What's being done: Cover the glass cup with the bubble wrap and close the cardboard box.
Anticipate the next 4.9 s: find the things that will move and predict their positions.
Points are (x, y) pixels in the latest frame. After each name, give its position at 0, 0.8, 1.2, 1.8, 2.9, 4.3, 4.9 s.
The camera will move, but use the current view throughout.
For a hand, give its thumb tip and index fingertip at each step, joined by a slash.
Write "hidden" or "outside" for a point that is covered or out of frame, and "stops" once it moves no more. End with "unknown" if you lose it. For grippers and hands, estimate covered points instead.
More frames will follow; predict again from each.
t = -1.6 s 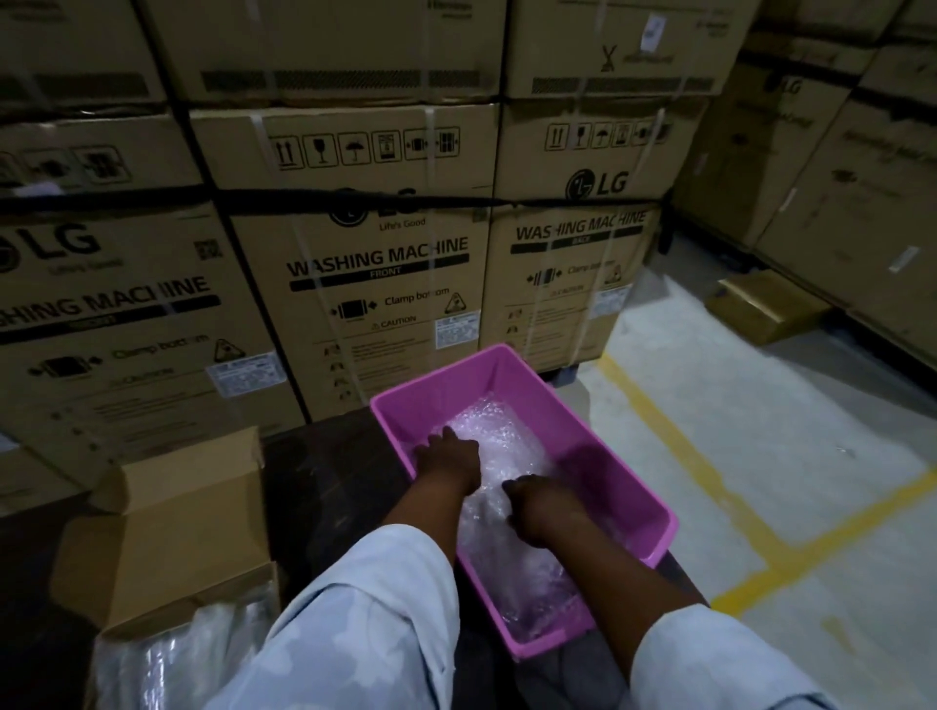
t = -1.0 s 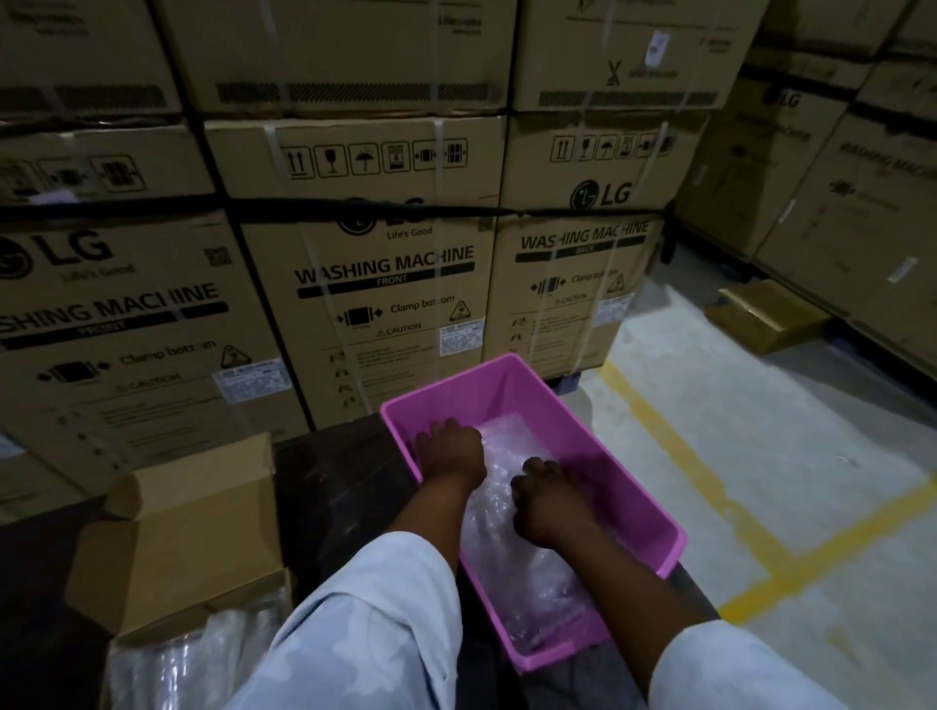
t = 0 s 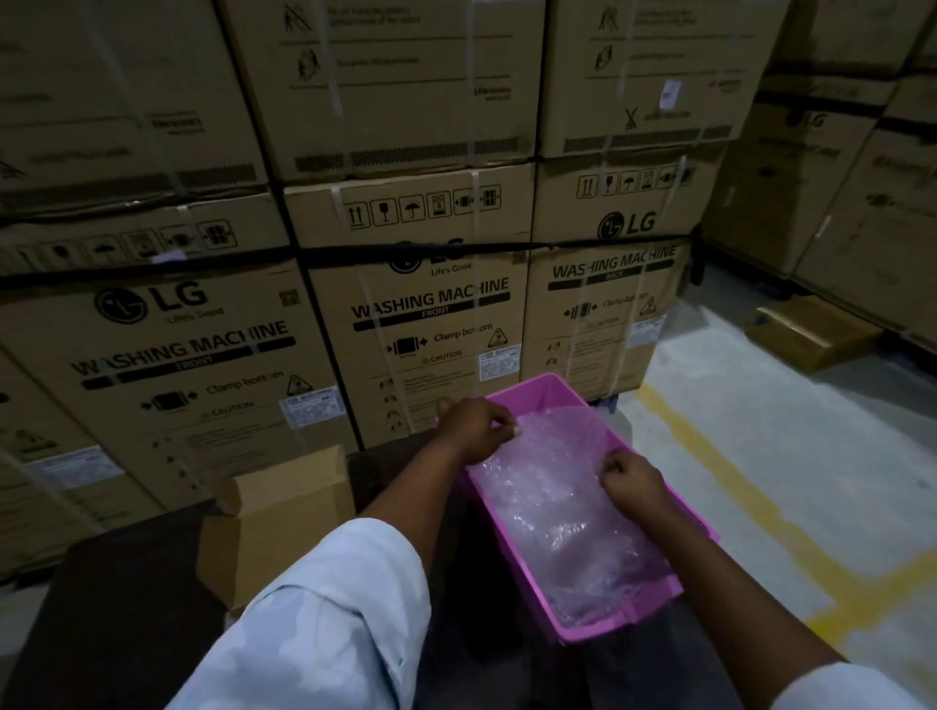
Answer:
clear bubble wrap sheet: (559, 498) (536, 361) (460, 273) (244, 454) (204, 498) (279, 655) (307, 645)
left hand: (522, 424)/(517, 424) (489, 269)/(483, 270) (222, 188)/(316, 246) (121, 471)/(124, 468) (29, 496)/(16, 503) (185, 646)/(178, 634) (236, 666)/(233, 623)
right hand: (606, 475)/(597, 478) (610, 286)/(607, 290) (560, 156)/(570, 158) (297, 420)/(362, 317) (289, 396)/(299, 376) (371, 608)/(374, 605) (375, 618)/(385, 584)

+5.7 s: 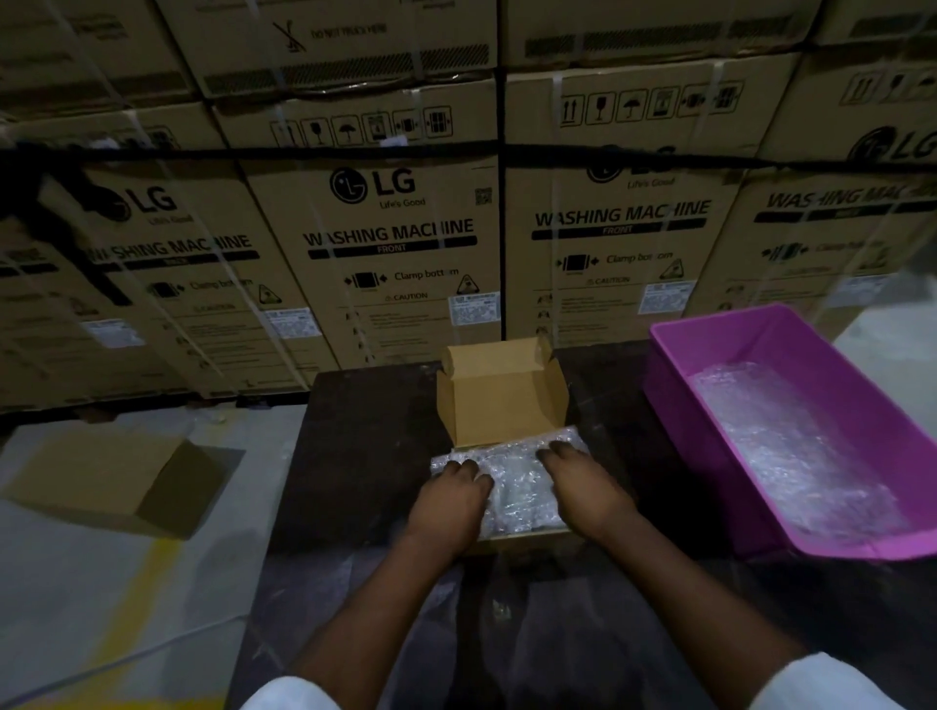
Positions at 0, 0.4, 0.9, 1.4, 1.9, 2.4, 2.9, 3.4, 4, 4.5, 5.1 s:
clear bubble wrap sheet: (512, 486) (519, 486) (520, 483) (513, 481) (524, 488) (519, 482) (520, 474) stops
clear bubble wrap sheet: (791, 451) (791, 451) (791, 451) (791, 451) (791, 451) (791, 451) (791, 451) (791, 451) (791, 451) (780, 466) (768, 458)
left hand: (479, 496)/(482, 479) (492, 510)/(501, 462) (494, 516)/(513, 463) (510, 510)/(512, 456) (500, 508)/(522, 457) (523, 509)/(522, 445) (520, 506)/(512, 450) (509, 499)/(502, 444) (563, 431)/(553, 413) (764, 402)/(764, 377) (722, 399)/(724, 387)
right hand: (565, 482)/(536, 445) (563, 487)/(535, 450) (547, 498)/(532, 466) (525, 496)/(523, 463) (555, 488)/(536, 462) (543, 497)/(523, 447) (542, 507)/(530, 459) (513, 498)/(523, 469) (606, 410)/(598, 390) (757, 417)/(758, 385) (762, 415)/(751, 406)

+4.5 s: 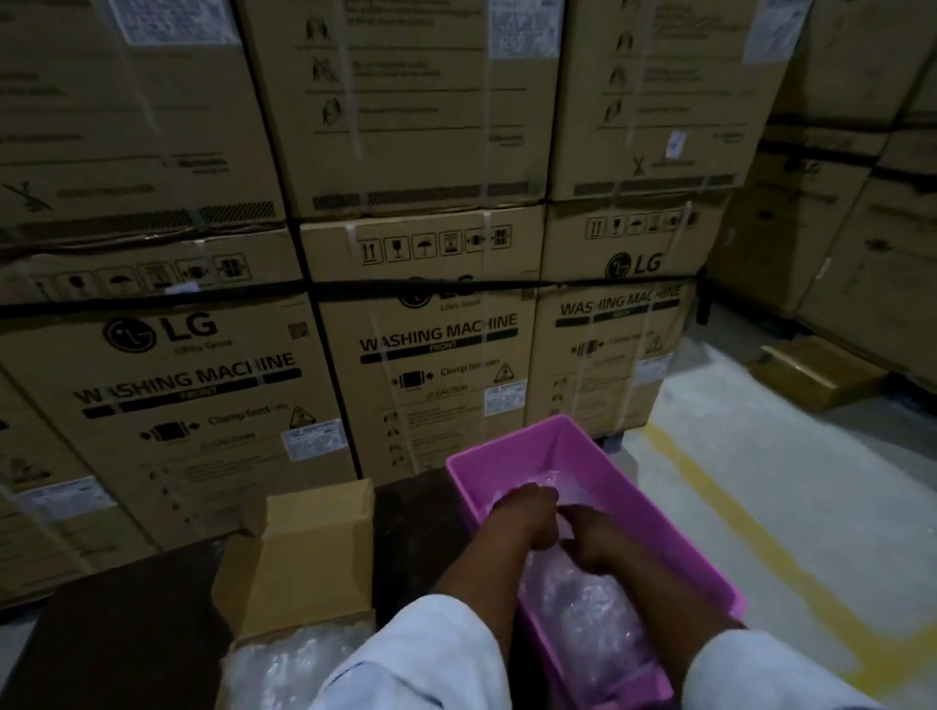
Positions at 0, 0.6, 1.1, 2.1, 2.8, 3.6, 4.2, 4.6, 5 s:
clear bubble wrap sheet: (578, 593) (573, 581) (563, 556) (225, 548) outside outside outside outside outside
left hand: (551, 527)/(552, 496) (525, 523)/(529, 507) (524, 478)/(536, 440) (145, 479)/(185, 471) outside outside (152, 663)/(135, 674) (194, 673)/(185, 676) (208, 709)/(213, 694)
right hand: (556, 537)/(556, 499) (564, 532)/(555, 522) (567, 466)/(554, 464) (344, 329)/(311, 320) (135, 434)/(131, 339) (214, 467)/(194, 447) (342, 614)/(352, 585) (366, 631)/(372, 607) (366, 638)/(371, 592)

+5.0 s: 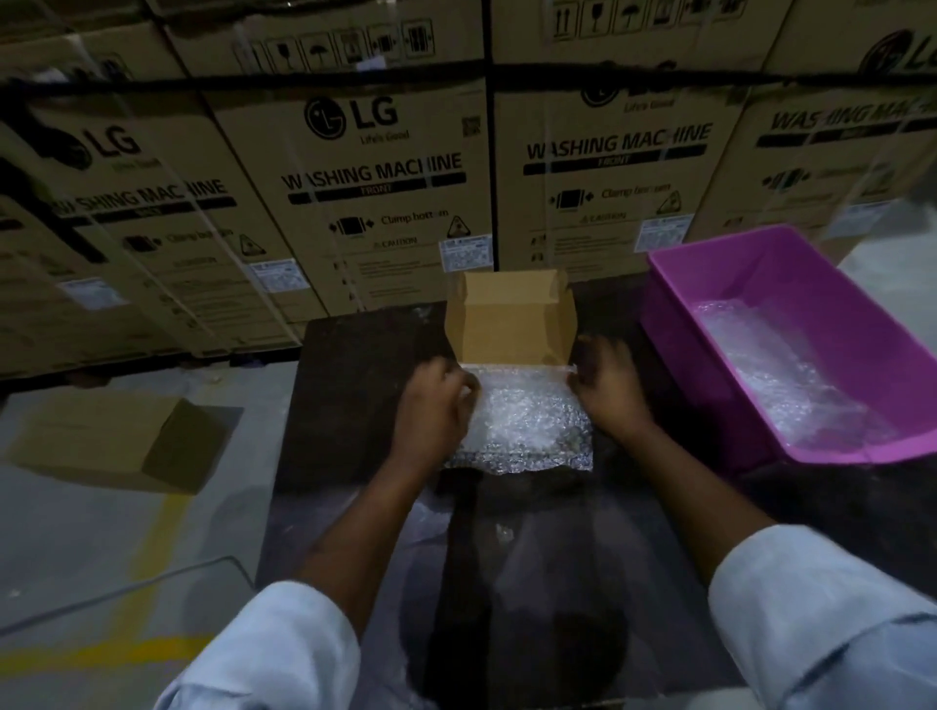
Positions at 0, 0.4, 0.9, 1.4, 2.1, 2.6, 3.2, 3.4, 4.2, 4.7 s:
small cardboard box with hinged lid: (512, 359) (512, 359) (512, 359) (512, 359) (512, 359) (512, 359) (512, 359) (512, 359) (524, 341) (518, 364)
left hand: (465, 394)/(467, 386) (486, 437)/(494, 395) (486, 433)/(509, 389) (477, 442)/(494, 380) (479, 428)/(508, 373) (482, 435)/(521, 375) (468, 427)/(516, 380) (483, 430)/(519, 381) (476, 317)/(481, 323) (465, 378)/(464, 378)
right hand: (573, 379)/(578, 348) (542, 420)/(530, 381) (543, 415)/(524, 379) (569, 432)/(529, 385) (566, 445)/(515, 386) (566, 437)/(514, 368) (559, 439)/(524, 378) (558, 441)/(521, 378) (570, 303)/(573, 307) (557, 384)/(564, 357)

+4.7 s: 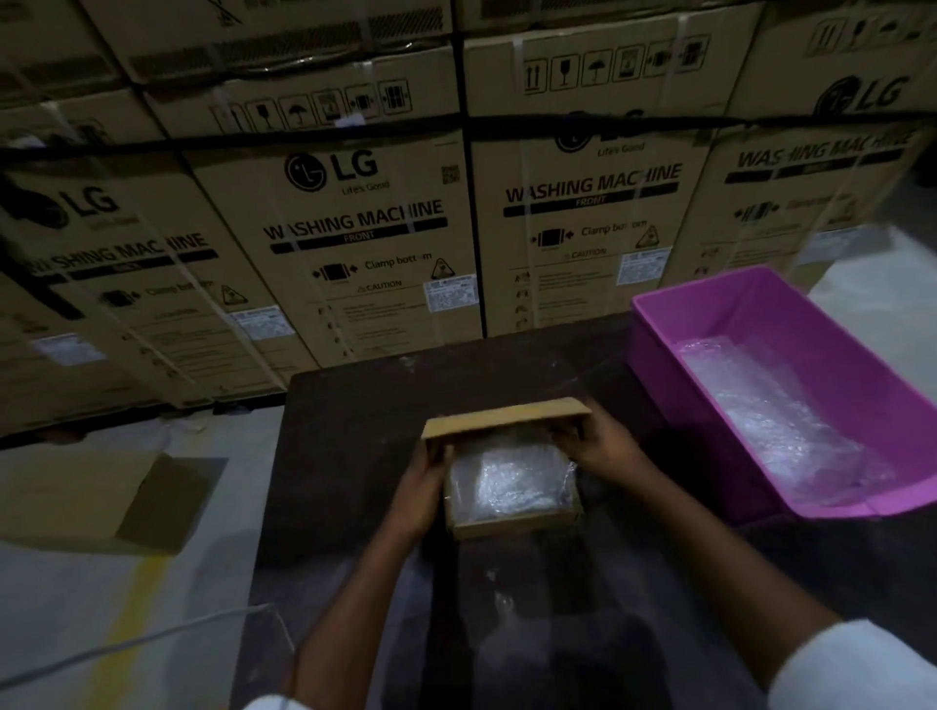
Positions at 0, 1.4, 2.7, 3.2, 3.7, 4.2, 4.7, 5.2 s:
small cardboard box with hinged lid: (508, 471) (516, 501) (515, 513) (511, 520) (510, 522) (511, 513) (511, 525) (508, 534)
left hand: (455, 438)/(454, 434) (482, 562)/(445, 476) (471, 527)/(453, 493) (478, 534)/(452, 513) (478, 552)/(444, 505) (477, 565)/(443, 506) (486, 569)/(455, 562) (491, 564)/(456, 575)
right hand: (550, 439)/(555, 408) (574, 546)/(557, 461) (561, 522)/(563, 465) (564, 521)/(560, 466) (565, 535)/(560, 470) (573, 540)/(560, 480) (575, 541)/(563, 476) (581, 545)/(564, 483)

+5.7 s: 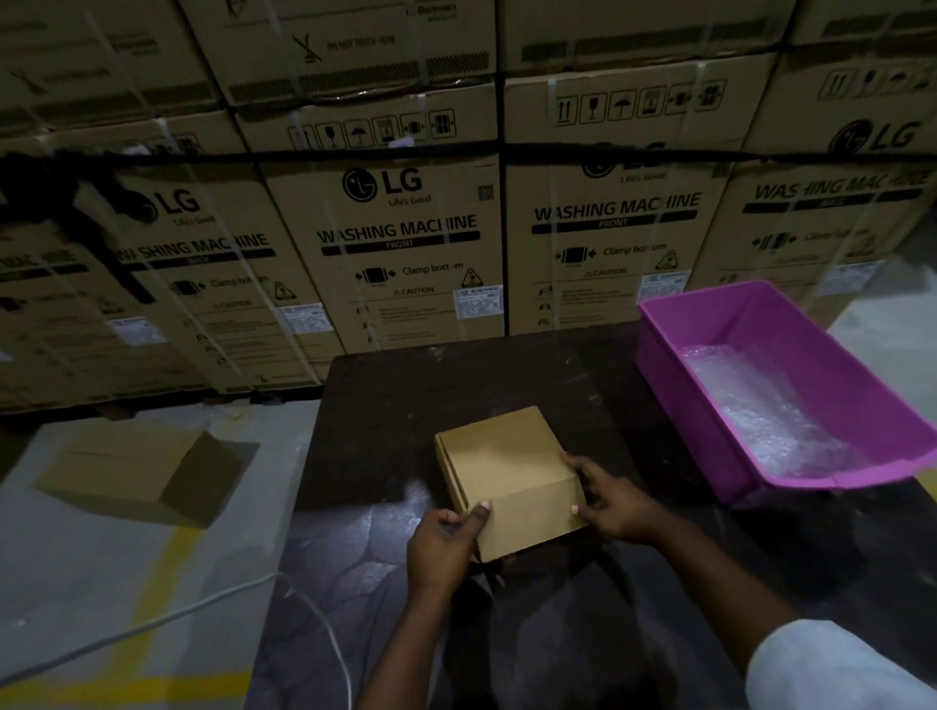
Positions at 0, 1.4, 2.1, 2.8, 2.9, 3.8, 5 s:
left hand: (482, 501)/(463, 527) (473, 526)/(468, 547) (473, 532)/(449, 527) (479, 532)/(443, 492) stops
right hand: (570, 509)/(560, 453) (564, 511)/(556, 491) (564, 512)/(566, 493) (568, 515)/(569, 458) (564, 514)/(556, 448) (557, 491)/(555, 493) (573, 497)/(555, 488)

